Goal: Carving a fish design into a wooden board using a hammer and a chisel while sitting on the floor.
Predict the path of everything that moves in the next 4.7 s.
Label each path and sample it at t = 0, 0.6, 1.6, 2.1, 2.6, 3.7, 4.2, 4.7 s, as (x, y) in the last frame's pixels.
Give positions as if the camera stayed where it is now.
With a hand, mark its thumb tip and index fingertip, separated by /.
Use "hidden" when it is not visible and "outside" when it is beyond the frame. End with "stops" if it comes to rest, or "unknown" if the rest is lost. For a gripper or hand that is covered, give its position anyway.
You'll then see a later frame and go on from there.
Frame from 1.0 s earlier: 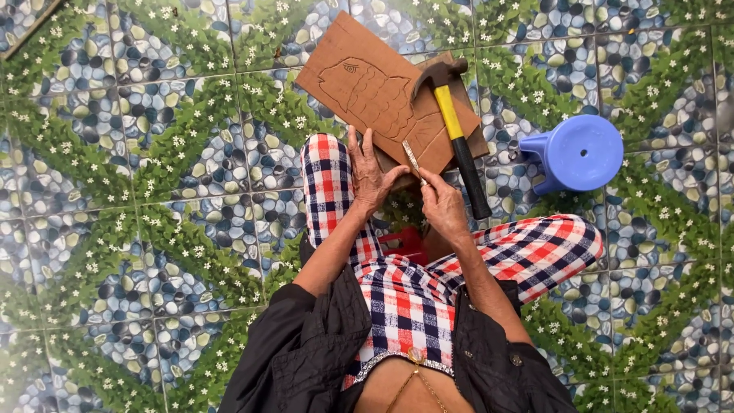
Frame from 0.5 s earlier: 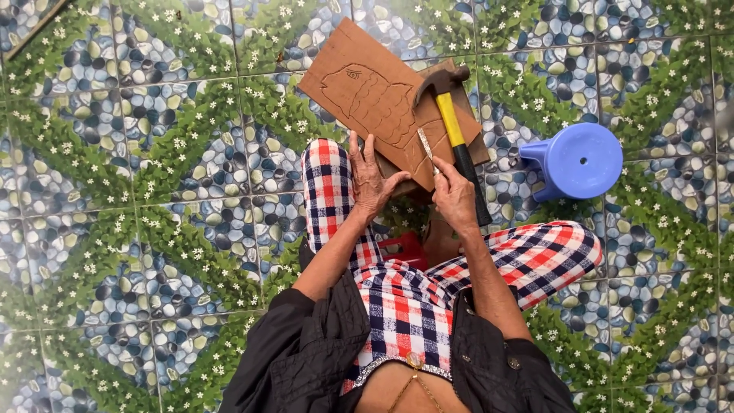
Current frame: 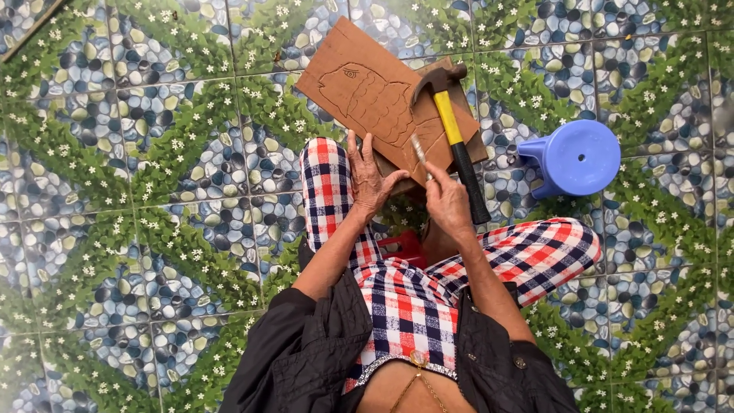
small metal carving chisel: (422, 156) (430, 146) (431, 145) (429, 147) (426, 155) (430, 145) (412, 168) (429, 149)
right hand: (428, 182)/(422, 163) (441, 174)/(434, 155) (441, 172)/(435, 153) (439, 171)/(433, 153) (439, 185)/(431, 166) (443, 172)/(435, 154) (428, 193)/(419, 176) (437, 177)/(431, 158)

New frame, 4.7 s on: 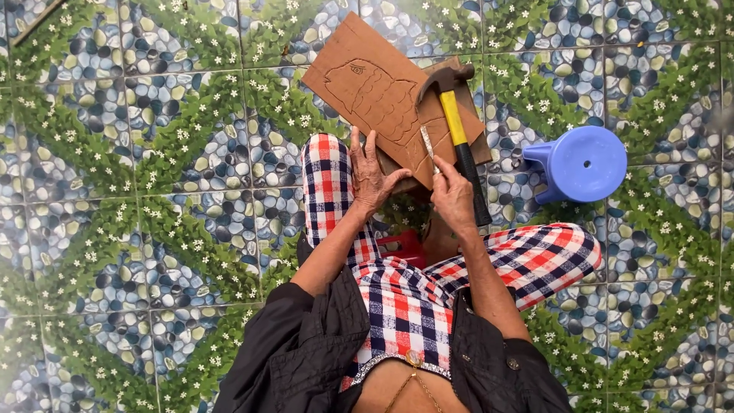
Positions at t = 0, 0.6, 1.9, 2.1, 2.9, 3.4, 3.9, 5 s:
small metal carving chisel: (430, 148) (446, 151) (417, 158) (413, 158) (446, 147) (436, 143) (433, 147) (426, 155)
left hand: (412, 171)/(374, 129) (415, 167)/(385, 126) (391, 155)/(359, 139) (396, 152)/(367, 138) (401, 156)/(366, 135) (408, 175)/(361, 134) (411, 175)/(354, 131) (407, 172)/(358, 137)
right hand: (438, 177)/(432, 158) (457, 183)/(453, 163) (433, 187)/(428, 167) (437, 181)/(427, 164) (456, 175)/(452, 156) (444, 169)/(443, 151) (442, 175)/(439, 157) (433, 182)/(430, 164)

